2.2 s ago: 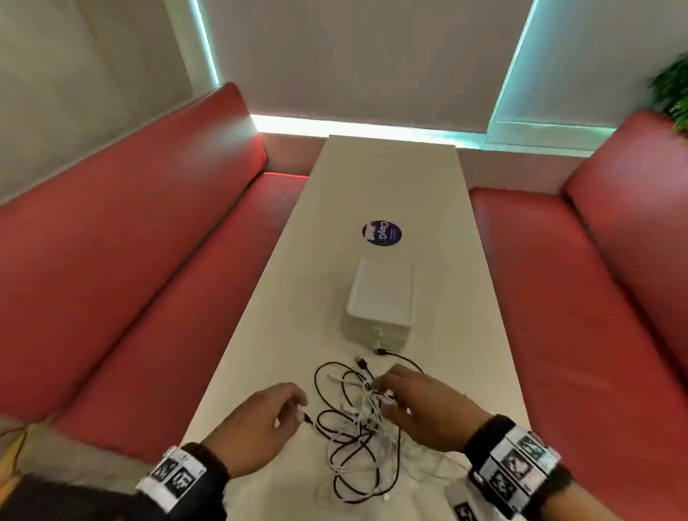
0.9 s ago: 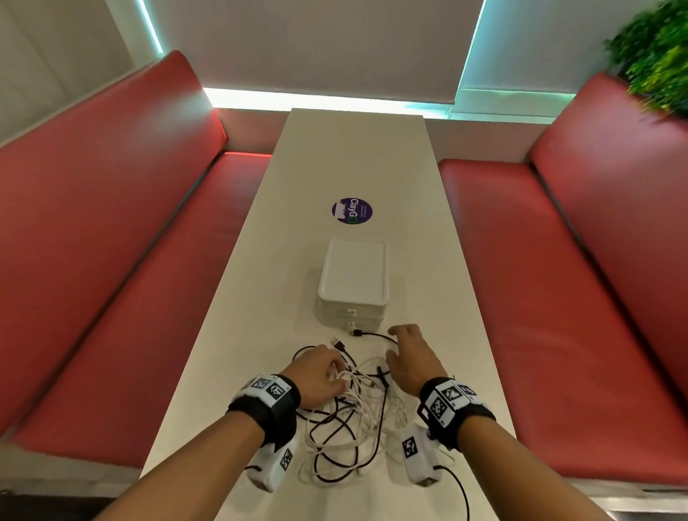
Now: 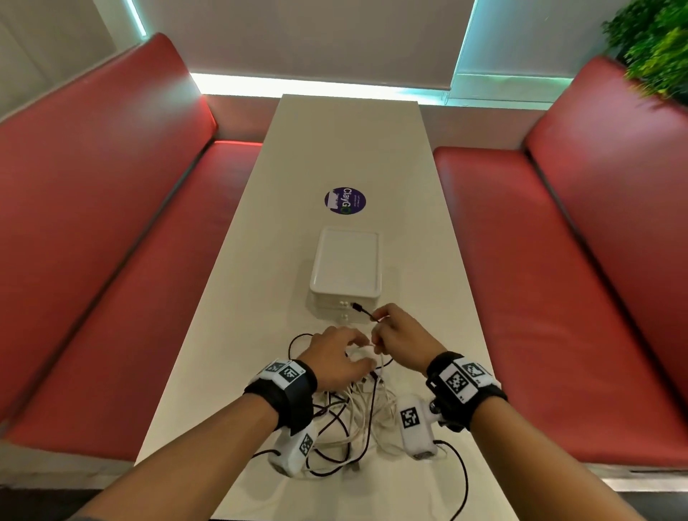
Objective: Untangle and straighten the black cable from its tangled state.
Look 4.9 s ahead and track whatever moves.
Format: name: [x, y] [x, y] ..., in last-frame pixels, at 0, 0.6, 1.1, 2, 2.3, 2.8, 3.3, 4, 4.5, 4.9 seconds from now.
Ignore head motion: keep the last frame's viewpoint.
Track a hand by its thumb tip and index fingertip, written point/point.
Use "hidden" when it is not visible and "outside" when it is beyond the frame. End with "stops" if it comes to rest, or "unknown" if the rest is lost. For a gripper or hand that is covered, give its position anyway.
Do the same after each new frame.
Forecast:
black cables: [365, 403] [365, 368] [343, 397] [342, 379] [343, 325] [337, 365] [343, 322] [339, 330] [350, 308] [346, 327]
white cables: [360, 408] [372, 415] [352, 410] [340, 417] [346, 404] [342, 409] [350, 390] [346, 397] [354, 383] [341, 395]
left hand: [376, 360]/[370, 346] [361, 355]/[361, 354] [349, 338]/[345, 348] [348, 339]/[344, 343] [337, 337]/[329, 350] [334, 344]/[341, 352] [327, 341]/[315, 358] [337, 350]/[327, 359] [342, 353]/[339, 355] [334, 352]/[320, 369]
right hand: [382, 326]/[372, 323] [390, 262]/[378, 280] [350, 340]/[359, 343] [347, 318]/[354, 329] [382, 268]/[385, 280] [337, 347]/[348, 336] [359, 293]/[367, 301] [345, 320]/[352, 326] [356, 297]/[365, 311] [354, 318]/[363, 326]

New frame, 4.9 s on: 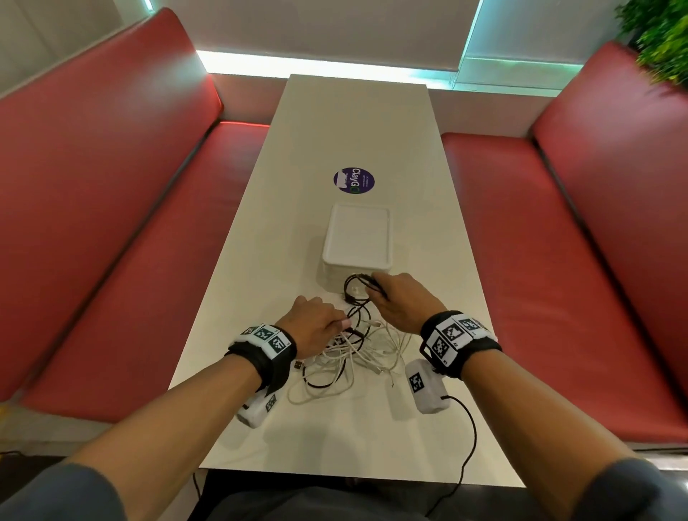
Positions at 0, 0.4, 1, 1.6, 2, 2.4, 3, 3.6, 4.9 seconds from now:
black cables: [359, 295] [363, 296] [353, 310] [371, 284] [375, 277] [394, 267] [371, 314] [364, 314] [347, 318]
white cables: [355, 357] [357, 346] [354, 356] [363, 339] [362, 353] [366, 358] [353, 359] [353, 359] [344, 358]
left hand: [346, 320]/[333, 336] [347, 314]/[334, 331] [348, 316]/[354, 328] [368, 324]/[364, 312] [360, 327]/[351, 328] [348, 334]/[337, 323] [314, 290]/[314, 294] [315, 306]/[305, 305] [333, 282]/[329, 282]
right hand: [367, 287]/[376, 295] [374, 281]/[382, 291] [358, 315]/[364, 322] [364, 286]/[378, 300] [363, 272]/[386, 286] [388, 268]/[404, 280] [411, 290]/[412, 297] [373, 300]/[370, 308] [351, 301]/[357, 311]

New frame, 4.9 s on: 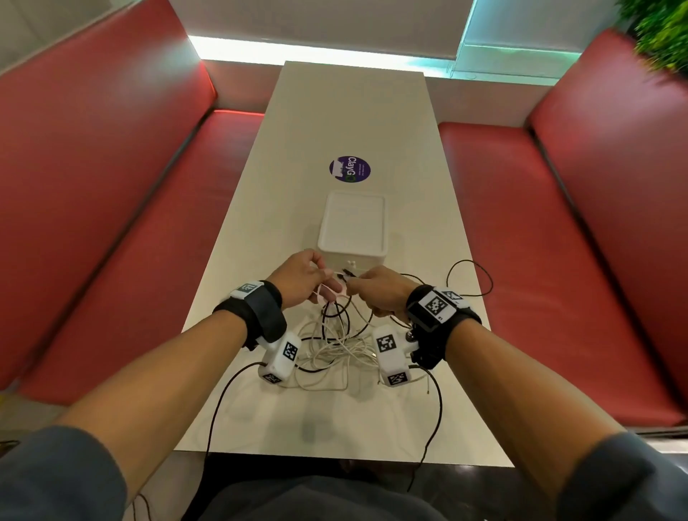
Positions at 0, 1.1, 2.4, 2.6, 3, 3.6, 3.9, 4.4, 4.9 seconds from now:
black cables: [342, 304] [351, 301] [358, 265] [378, 253] [394, 242] [383, 254] [383, 259] [362, 251] [363, 258]
white cables: [339, 344] [345, 351] [354, 348] [358, 337] [361, 342] [360, 343] [351, 347] stops
left hand: [328, 269]/[324, 269] [339, 293]/[336, 316] [358, 303]/[353, 277] [351, 302]/[353, 301] [340, 311]/[336, 302] [360, 292]/[369, 291] [363, 288]/[364, 298] [360, 271]/[362, 291] [337, 287]/[340, 306]
right hand: [346, 287]/[352, 297] [347, 258]/[352, 274] [354, 253]/[358, 266] [376, 233]/[382, 247] [414, 214]/[418, 221] [385, 230]/[390, 244] [387, 237]/[390, 251] [351, 264]/[351, 266] [352, 263]/[362, 277]

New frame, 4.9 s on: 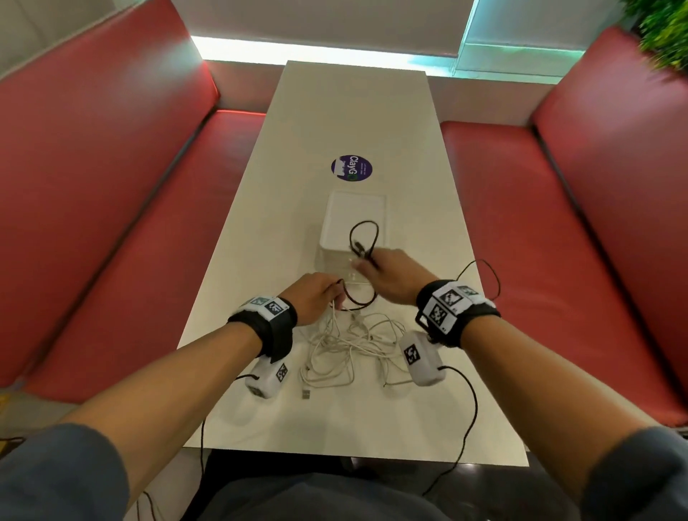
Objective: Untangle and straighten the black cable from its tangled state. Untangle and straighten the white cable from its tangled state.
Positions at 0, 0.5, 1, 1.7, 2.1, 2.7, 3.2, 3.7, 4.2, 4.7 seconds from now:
black cables: [364, 256] [394, 231] [348, 277] [350, 251] [402, 252] [424, 312] [453, 281] [455, 281] [464, 285] [417, 280]
left hand: [338, 284]/[342, 303] [324, 290]/[324, 307] [331, 278]/[336, 289] [345, 287]/[349, 299] [341, 314]/[336, 294] [345, 308]/[349, 310] [345, 320]/[347, 316] [341, 317]/[350, 316] [332, 290]/[343, 283] [350, 285]/[353, 297]
right hand: [353, 260]/[364, 275] [392, 210]/[398, 224] [335, 288]/[352, 298] [337, 259]/[356, 278] [410, 249]/[420, 257] [408, 271]/[401, 275] [403, 300]/[398, 305] [400, 302]/[396, 307] [384, 279]/[379, 288] [403, 217]/[394, 235]

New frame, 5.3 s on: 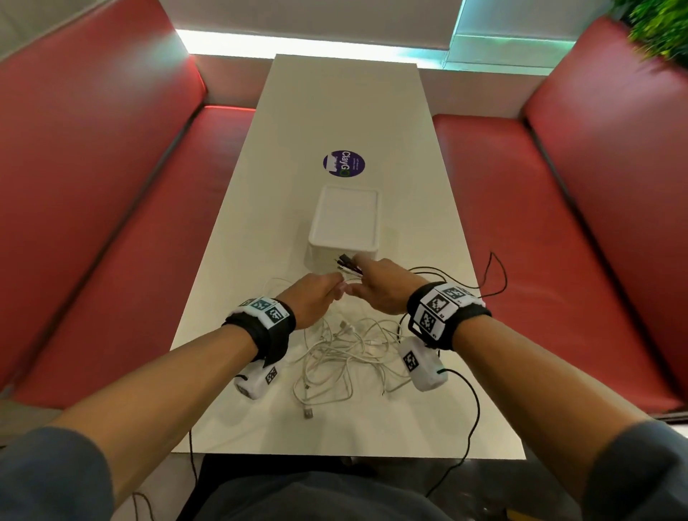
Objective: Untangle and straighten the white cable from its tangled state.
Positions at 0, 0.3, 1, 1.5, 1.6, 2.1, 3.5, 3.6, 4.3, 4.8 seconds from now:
black cables: [443, 274] [422, 292] [450, 274] [444, 272] [445, 272] [418, 302] [398, 255] [388, 261] [458, 269] [453, 268]
white cables: [344, 352] [351, 352] [348, 349] [347, 347] [347, 347] [354, 351] [354, 352] [353, 352] [354, 354] [356, 345]
left hand: [342, 283]/[336, 297] [321, 280]/[312, 298] [352, 283]/[353, 293] [337, 284]/[343, 292] [342, 284]/[343, 293] [332, 288]/[318, 305] [324, 328]/[317, 327] [326, 338]/[314, 335] [318, 341]/[319, 341] [337, 320]/[342, 313]
right hand: [343, 284]/[351, 276] [418, 238]/[426, 251] [357, 258]/[366, 266] [347, 276]/[353, 278] [354, 279]/[358, 280] [394, 247]/[391, 251] [415, 268]/[415, 273] [406, 274]/[405, 280] [386, 277]/[383, 284] [352, 301]/[361, 304]

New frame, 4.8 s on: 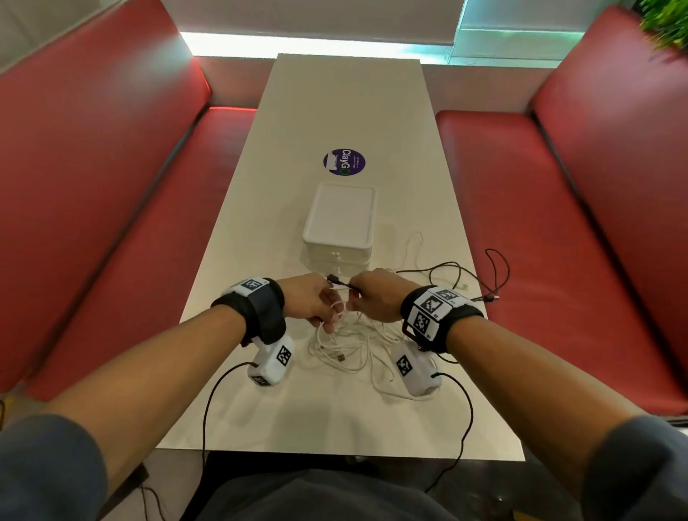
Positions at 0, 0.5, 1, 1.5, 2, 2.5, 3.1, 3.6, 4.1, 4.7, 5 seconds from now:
black cables: [449, 266] [453, 269] [445, 270] [406, 329] [399, 314] [396, 316] [434, 271] [399, 307] [405, 296] [428, 266] [385, 323]
white cables: [353, 344] [356, 336] [360, 336] [350, 343] [341, 330] [340, 325] [337, 335] [342, 325] [336, 329] [338, 331] [339, 335]
left hand: [333, 319]/[338, 312] [344, 276]/[345, 281] [350, 302]/[350, 321] [343, 287]/[332, 305] [336, 296]/[325, 317] [338, 288]/[328, 307] [336, 295]/[333, 306] [331, 313]/[324, 319] [331, 301]/[316, 319] [328, 304]/[338, 307] [338, 317]/[323, 322]
right hand: [348, 300]/[358, 303] [345, 261]/[350, 280] [368, 229]/[365, 250] [341, 287]/[356, 292] [350, 258]/[363, 272] [344, 274]/[358, 284] [325, 278]/[340, 284] [360, 247]/[368, 253] [383, 242]/[387, 250] [339, 306]/[345, 299] [349, 279]/[362, 288]

